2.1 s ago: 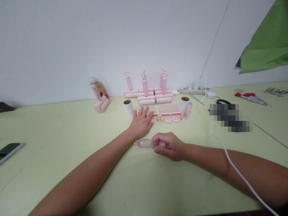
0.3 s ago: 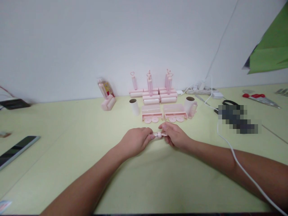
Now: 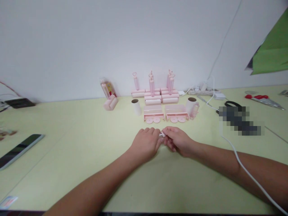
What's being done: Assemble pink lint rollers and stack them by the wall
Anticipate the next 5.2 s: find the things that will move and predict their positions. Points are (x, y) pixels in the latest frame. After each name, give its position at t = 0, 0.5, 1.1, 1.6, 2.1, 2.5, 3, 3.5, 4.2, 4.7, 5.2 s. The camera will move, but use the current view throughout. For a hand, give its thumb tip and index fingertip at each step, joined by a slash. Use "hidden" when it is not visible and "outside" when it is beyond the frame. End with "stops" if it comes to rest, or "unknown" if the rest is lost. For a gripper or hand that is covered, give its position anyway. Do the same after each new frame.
clear pink handle tube: hidden hidden hidden (134, 122) (130, 116) (128, 112) (131, 112) (132, 113) (134, 112) stops
pink heart-loop handle cap: (162, 135) (165, 136) (163, 137) (166, 129) (139, 110) (138, 114) (140, 115) stops
pink roller frame: (113, 104) (113, 104) (113, 104) (113, 104) (113, 104) (113, 104) (113, 104) (113, 104) (113, 100) (125, 107) (142, 123)
clear pink handle tube: (106, 91) (106, 91) (106, 91) (106, 91) (106, 91) (106, 91) (106, 91) (106, 91) (106, 90) (102, 100) (124, 123)
pink heart-loop handle cap: (103, 82) (103, 82) (103, 82) (103, 82) (103, 82) (103, 82) (103, 82) (103, 82) (103, 81) (79, 92) (105, 123)
white sticky paper roll: hidden hidden hidden hidden hidden hidden hidden hidden hidden (133, 111) (150, 122)
translucent pink roller cover: (108, 105) (108, 105) (108, 105) (108, 105) (108, 105) (108, 105) (108, 105) (108, 105) (110, 100) (136, 111) (174, 126)
left hand: (163, 139)/(157, 137) (165, 140)/(161, 139) (166, 140)/(161, 138) (139, 128)/(139, 123) unknown
right hand: (162, 130)/(164, 136) (163, 132)/(169, 138) (162, 134)/(166, 138) (165, 125)/(167, 126) (139, 111)/(142, 113) (138, 113)/(141, 114) (140, 114)/(143, 113) (147, 136)/(147, 132) (150, 156)/(149, 152) (149, 149)/(147, 131) (167, 132)/(167, 120)

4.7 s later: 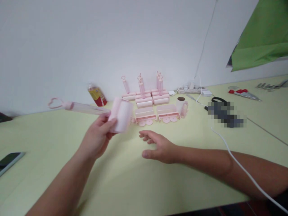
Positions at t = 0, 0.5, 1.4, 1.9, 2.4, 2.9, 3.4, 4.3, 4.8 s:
pink roller frame: (114, 114) (133, 128) (149, 136) (158, 134) (148, 162) (147, 166) (143, 158) (119, 150) (115, 152)
clear pink handle tube: (88, 109) (110, 132) (121, 140) (141, 138) (134, 156) (122, 190) (122, 184) (111, 174) (102, 180)
pink heart-loop handle cap: (59, 104) (89, 136) (101, 138) (119, 140) (116, 165) (110, 206) (111, 198) (111, 199) (100, 203)
white sticky paper roll: (123, 116) (142, 127) (157, 140) (167, 132) (156, 153) (154, 157) (152, 149) (156, 139) (154, 139)
translucent pink roller cover: (126, 116) (165, 129) hidden hidden (156, 133) stops
left hand: (118, 119)/(118, 115) (136, 124)/(139, 124) (151, 137)/(151, 138) (134, 132)/(130, 122) (151, 145)/(146, 148) (147, 147)/(141, 150) (149, 144)/(137, 144) (121, 146)/(117, 145) (121, 138)/(116, 139)
right hand: (143, 154)/(139, 136) (159, 135)/(159, 122) (158, 151)/(154, 135) (160, 144)/(160, 136) (154, 168)/(152, 154) (154, 173)/(149, 157) (151, 163)/(149, 150) (155, 149)/(154, 134) (155, 149)/(151, 135)

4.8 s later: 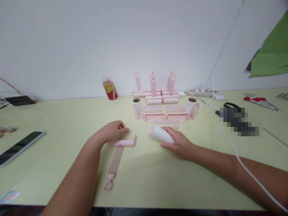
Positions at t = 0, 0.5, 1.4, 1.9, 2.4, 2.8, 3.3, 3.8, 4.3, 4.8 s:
white sticky paper roll: (162, 134) (166, 130) (162, 142) (165, 134) (174, 123) (165, 130) (161, 128) (161, 129) (158, 125) (145, 121)
pink round end disc: (152, 129) (156, 124) (148, 140) (146, 131) (165, 142) stops
left hand: (129, 130)/(124, 131) (130, 126)/(125, 127) (148, 143)/(152, 138) (146, 134)/(147, 131) (165, 147)/(162, 146) (160, 125)/(159, 120) (155, 124)/(156, 122) (155, 125)/(156, 121) (153, 122)/(153, 118) (146, 122)/(142, 114)
right hand: (162, 144)/(159, 131) (164, 139)/(164, 128) (164, 152)/(159, 136) (165, 142)/(164, 129) (172, 131)/(173, 120) (172, 143)/(164, 123) (173, 137)/(164, 124) (173, 137)/(164, 126) (174, 134)/(169, 123) (173, 140)/(173, 141)

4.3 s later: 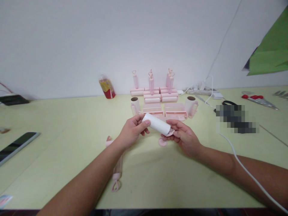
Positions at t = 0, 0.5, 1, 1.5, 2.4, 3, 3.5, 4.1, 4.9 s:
pink roller frame: (110, 142) (110, 142) (110, 142) (110, 142) (135, 133) (144, 148) (149, 139) (146, 129) (172, 128)
clear pink handle tube: (119, 164) (119, 164) (119, 164) (119, 164) (150, 143) (159, 150) (162, 146) (177, 117) (185, 112)
pink heart-loop handle cap: (117, 183) (117, 183) (117, 183) (117, 183) (170, 151) hidden hidden hidden hidden
white sticky paper roll: (157, 124) (143, 121) (144, 120) stops
pink round end disc: (170, 133) (171, 138) stops
left hand: (152, 121)/(151, 117) (144, 121)/(140, 113) (148, 121)/(143, 112) (134, 114)/(130, 116) (143, 134)/(135, 136) (150, 147)/(157, 149) (153, 142)/(153, 150) (149, 134)/(149, 137) (165, 133)/(165, 132)
right hand: (173, 133)/(167, 122) (172, 140)/(171, 140) (168, 138)/(168, 137) (168, 135)/(166, 123) (161, 157)/(161, 156) (164, 158)/(161, 153) (163, 155)/(169, 155) (175, 128)/(180, 131) (180, 121)/(185, 125)

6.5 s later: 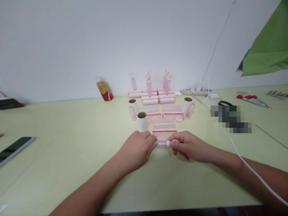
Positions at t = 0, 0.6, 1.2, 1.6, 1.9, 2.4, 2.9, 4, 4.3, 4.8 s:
clear pink handle tube: (160, 144) (164, 151) (140, 136) (138, 139) (137, 136) (136, 128) (138, 128) (141, 129) stops
pink heart-loop handle cap: (171, 143) (173, 145) (176, 132) (169, 146) (165, 153) (160, 137) (148, 130) (149, 133) stops
left hand: (157, 146)/(155, 146) (169, 155)/(166, 155) (141, 140)/(145, 134) (135, 141)/(139, 137) (139, 136)/(136, 132) (141, 132)/(138, 125) (143, 133)/(140, 125) (141, 139)/(137, 135) (140, 146)/(132, 146) (149, 170)/(140, 168)
right hand: (168, 144)/(170, 150) (167, 149)/(178, 162) (175, 132)/(184, 139) (170, 147)/(171, 150) (166, 154)/(165, 154) (160, 138)/(166, 141) (147, 130)/(154, 130) (158, 180)/(163, 177) (159, 175)/(161, 173) (164, 181)/(158, 171)

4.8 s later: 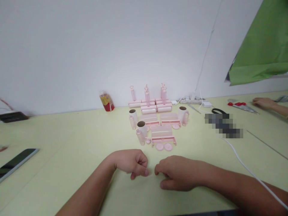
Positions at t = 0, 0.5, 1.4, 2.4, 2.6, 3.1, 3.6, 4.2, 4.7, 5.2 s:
left hand: (149, 176)/(140, 175) (150, 176)/(143, 174) (153, 164)/(141, 165) (153, 162)/(142, 164) (153, 162)/(141, 165) (153, 165)/(143, 166) (153, 165)/(148, 165) (150, 148)/(149, 134) (136, 133)/(136, 127) (143, 134)/(144, 127)
right hand: (163, 187)/(158, 177) (160, 173)/(159, 171) (162, 176)/(158, 172) (162, 172)/(159, 170) (165, 149)/(165, 152) (167, 141)/(165, 141) (169, 146)/(165, 144) (167, 149)/(165, 143) (166, 148)/(165, 146) (167, 150)/(167, 151)

